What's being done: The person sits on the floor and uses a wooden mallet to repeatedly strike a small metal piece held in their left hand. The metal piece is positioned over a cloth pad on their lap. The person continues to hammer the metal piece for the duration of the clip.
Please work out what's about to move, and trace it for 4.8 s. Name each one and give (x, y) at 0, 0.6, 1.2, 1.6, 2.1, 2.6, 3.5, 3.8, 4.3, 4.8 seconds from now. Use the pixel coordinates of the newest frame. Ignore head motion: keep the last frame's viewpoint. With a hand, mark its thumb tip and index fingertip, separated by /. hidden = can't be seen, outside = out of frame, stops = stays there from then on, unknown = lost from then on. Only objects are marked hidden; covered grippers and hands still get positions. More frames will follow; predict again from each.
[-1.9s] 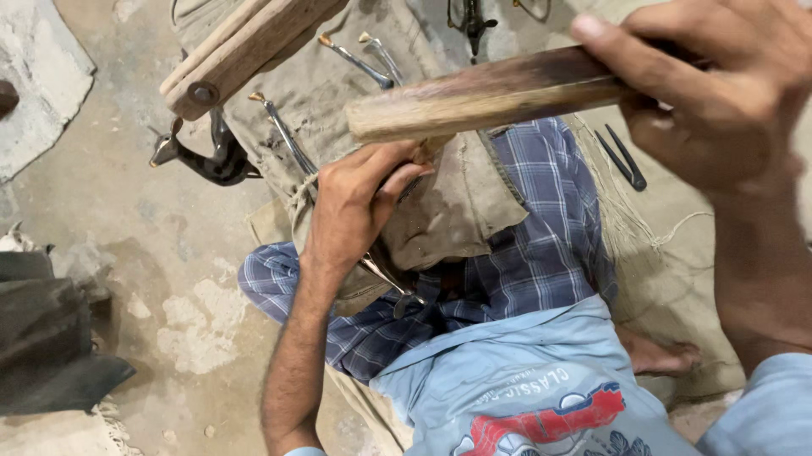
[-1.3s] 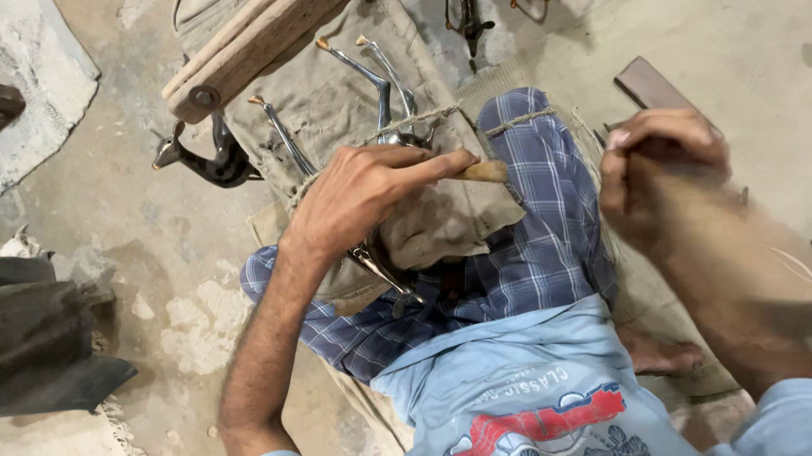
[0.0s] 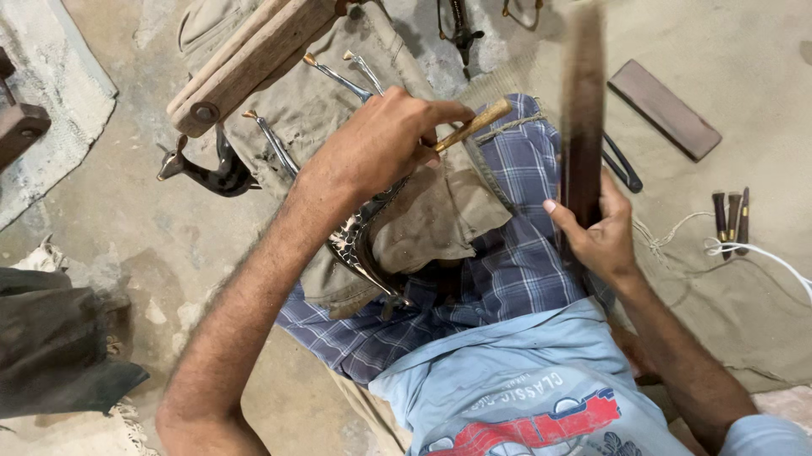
flat wooden mallet bar: (581, 133) (568, 150) (576, 96) (572, 93) (583, 91) (540, 104) (573, 107) (607, 98) (586, 113) (588, 139)
wooden-handled chisel: (459, 133) (462, 132) (442, 121) (428, 121) (422, 128) (414, 135) (413, 119) (419, 126) (433, 127) (456, 127)
left hand: (432, 150)/(466, 112) (428, 150)/(465, 110) (410, 152)/(438, 102) (415, 148)/(424, 97) (414, 154)/(423, 105) (401, 158)/(413, 114) (413, 140)/(410, 98) (412, 151)/(417, 104) (418, 151)/(432, 107) (417, 140)/(456, 104)
right hand: (544, 197)/(561, 156) (557, 203)/(576, 139) (563, 172)/(580, 105) (578, 155)/(584, 87) (578, 143)/(582, 86) (571, 140)/(569, 94) (518, 185)/(527, 174) (548, 156)/(572, 143) (544, 169)/(571, 148) (531, 201)/(547, 186)

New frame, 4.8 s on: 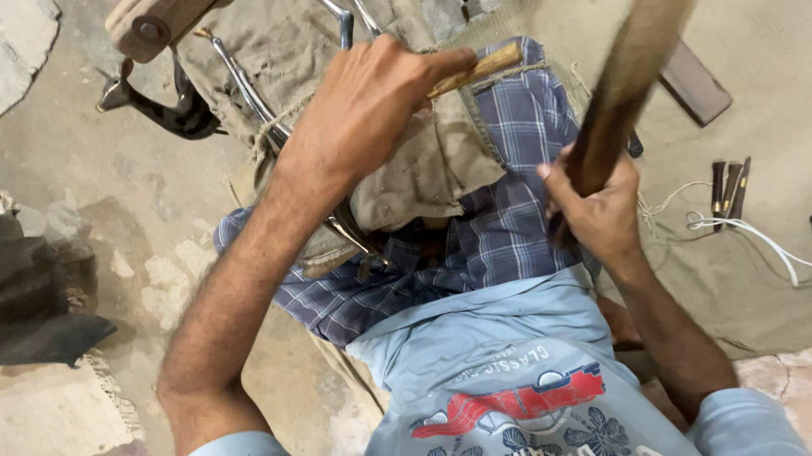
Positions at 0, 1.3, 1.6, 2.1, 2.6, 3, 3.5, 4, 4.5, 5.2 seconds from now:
flat wooden mallet bar: (619, 95) (603, 55) (644, 32) (636, 26) (566, 34) (534, 42) (495, 51) (511, 64) (523, 73) (538, 114)
wooden-handled chisel: (463, 76) (401, 57) (398, 61) (395, 63) (387, 69) (381, 85) (378, 94) (384, 103) (429, 85) (453, 91)
left hand: (415, 93)/(465, 46) (401, 96)/(391, 28) (400, 95)/(391, 24) (395, 93)/(384, 31) (384, 100)/(367, 56) (388, 106)/(366, 64) (381, 108)/(368, 81) (389, 110)/(382, 79) (403, 105)/(416, 63) (407, 98)/(447, 59)
right hand: (545, 168)/(564, 151) (578, 117)/(615, 55) (628, 63)/(640, 12) (649, 51)/(654, 20) (645, 76)/(653, 38) (646, 83)/(651, 41) (643, 89)/(649, 39) (625, 93)/(637, 32) (592, 111)/(606, 53) (530, 184)/(558, 139)

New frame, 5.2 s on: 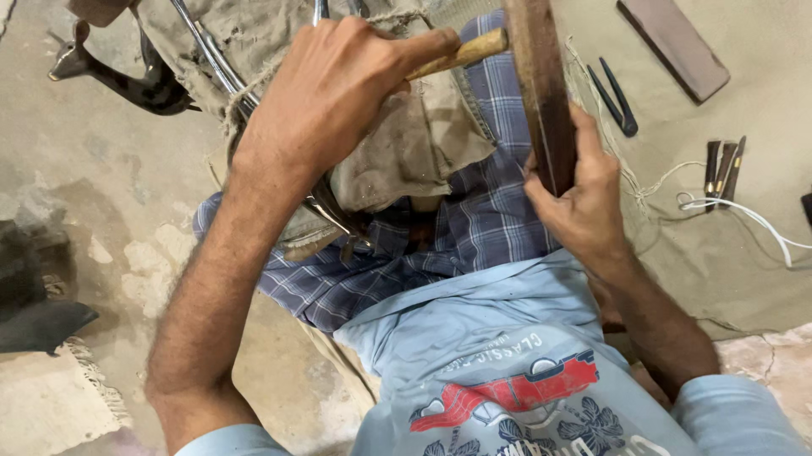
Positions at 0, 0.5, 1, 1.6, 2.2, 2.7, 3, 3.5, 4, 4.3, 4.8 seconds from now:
flat wooden mallet bar: (540, 86) (551, 87) (572, 60) (487, 52) (499, 55) (508, 100) (541, 99) (551, 49) (562, 45) (556, 70) (549, 49)
wooden-handled chisel: (452, 58) (454, 72) (360, 48) (359, 74) (358, 96) (373, 97) (382, 98) (372, 91) (345, 91) (363, 108) (339, 96)
left hand: (401, 66)/(446, 21) (400, 71)/(453, 41) (366, 82)/(341, 20) (356, 94)/(345, 64) (352, 94)/(339, 69) (361, 94)/(355, 79) (357, 101)/(363, 79) (362, 88)/(363, 53) (357, 97)/(333, 63) (353, 102)/(349, 77) (346, 92)/(336, 61)
right hand: (530, 163)/(562, 114) (512, 182)/(553, 124) (555, 143)/(602, 61) (630, 73)/outside (655, 76)/(617, 19) (646, 88)/(624, 24) (645, 95)/(634, 37) (636, 102)/(634, 28) (645, 92)/(638, 32) (627, 83)/(597, 56) (649, 69)/(620, 20)

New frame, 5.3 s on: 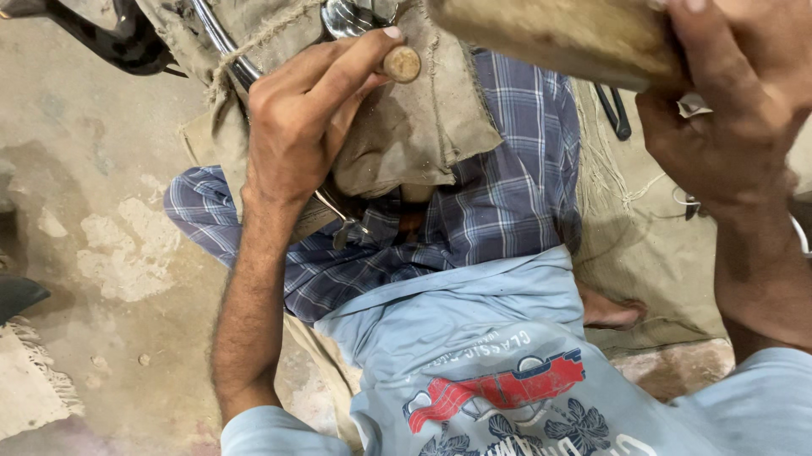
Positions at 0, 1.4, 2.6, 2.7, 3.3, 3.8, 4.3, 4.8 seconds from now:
flat wooden mallet bar: (571, 35) (614, 54) (607, 41) (615, 45) (637, 51) (642, 50) (612, 44) (618, 48)
wooden-handled chisel: (396, 66) (376, 25) (446, 17) stops
left hand: (377, 81)/(381, 43) (388, 58)/outside (419, 57)/outside (420, 57)/outside (412, 58)/outside (414, 53)/outside (408, 52)/outside (409, 55)/(440, 1)
right hand: (666, 74)/(673, 17) (640, 108)/(678, 33) (616, 91)/(653, 12) (619, 91)/(660, 9) (615, 86)/(657, 9) (623, 91)/(663, 9) (616, 86)/(648, 6) (623, 94)/(667, 10)

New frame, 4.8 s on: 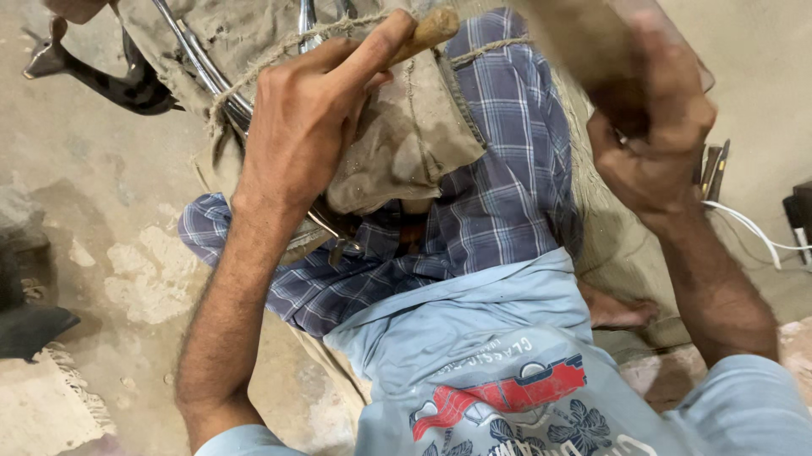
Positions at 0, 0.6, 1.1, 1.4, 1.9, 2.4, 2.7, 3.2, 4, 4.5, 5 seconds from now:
flat wooden mallet bar: (590, 53) (577, 52) (542, 52) (540, 45) (541, 43) (640, 51) (612, 54) (661, 53) (661, 59) (623, 87) (541, 91)
wooden-handled chisel: (414, 42) (414, 44) (415, 42) (410, 45) (400, 48) (409, 55) (410, 61) (414, 72) (413, 77) (415, 79) (421, 81)
left hand: (381, 77)/(401, 28) (371, 80)/(400, 31) (368, 81)/(398, 32) (366, 82)/(394, 32) (372, 83)/(391, 33) (362, 83)/(390, 45) (359, 85)/(388, 49) (356, 93)/(395, 61) (355, 95)/(396, 61) stops
right hand: (603, 97)/(631, 14) (601, 96)/(644, 14) (599, 89)/outside (596, 74)/(607, 3) (596, 80)/outside (619, 88)/(649, 19) (605, 93)/(639, 28) (596, 103)/(659, 28) (598, 112)/(624, 50) (588, 118)/(621, 61) (593, 123)/(604, 74)

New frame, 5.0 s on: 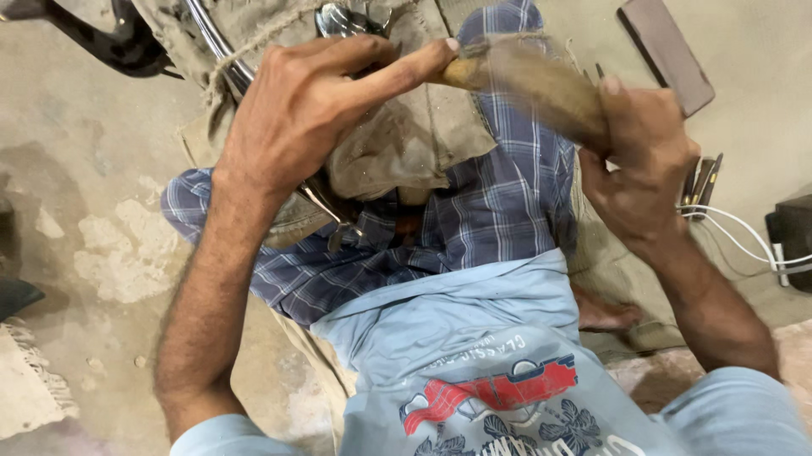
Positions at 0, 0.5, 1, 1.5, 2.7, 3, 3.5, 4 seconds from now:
flat wooden mallet bar: (552, 95) (663, 63) (555, 37) (649, 38) (556, 77) (549, 55) (581, 48) (580, 22)
wooden-handled chisel: (444, 72) (384, 37) (397, 49) (396, 53) (411, 59) (412, 54) (412, 48) (397, 27)
left hand: (375, 87)/(423, 55) (380, 75)/(364, 13) (375, 75)/(389, 33) (374, 78)/(381, 36) (368, 82)/(393, 42) (374, 78)/(400, 35) (376, 78)/(403, 22) (384, 69)/outside
right hand: (597, 130)/(618, 82) (517, 153)/(532, 120) (598, 80)/(643, 24) (634, 89)/(659, 33) (613, 107)/(660, 52) (610, 108)/(638, 53) (600, 111)/(651, 51) (603, 93)/(635, 13)

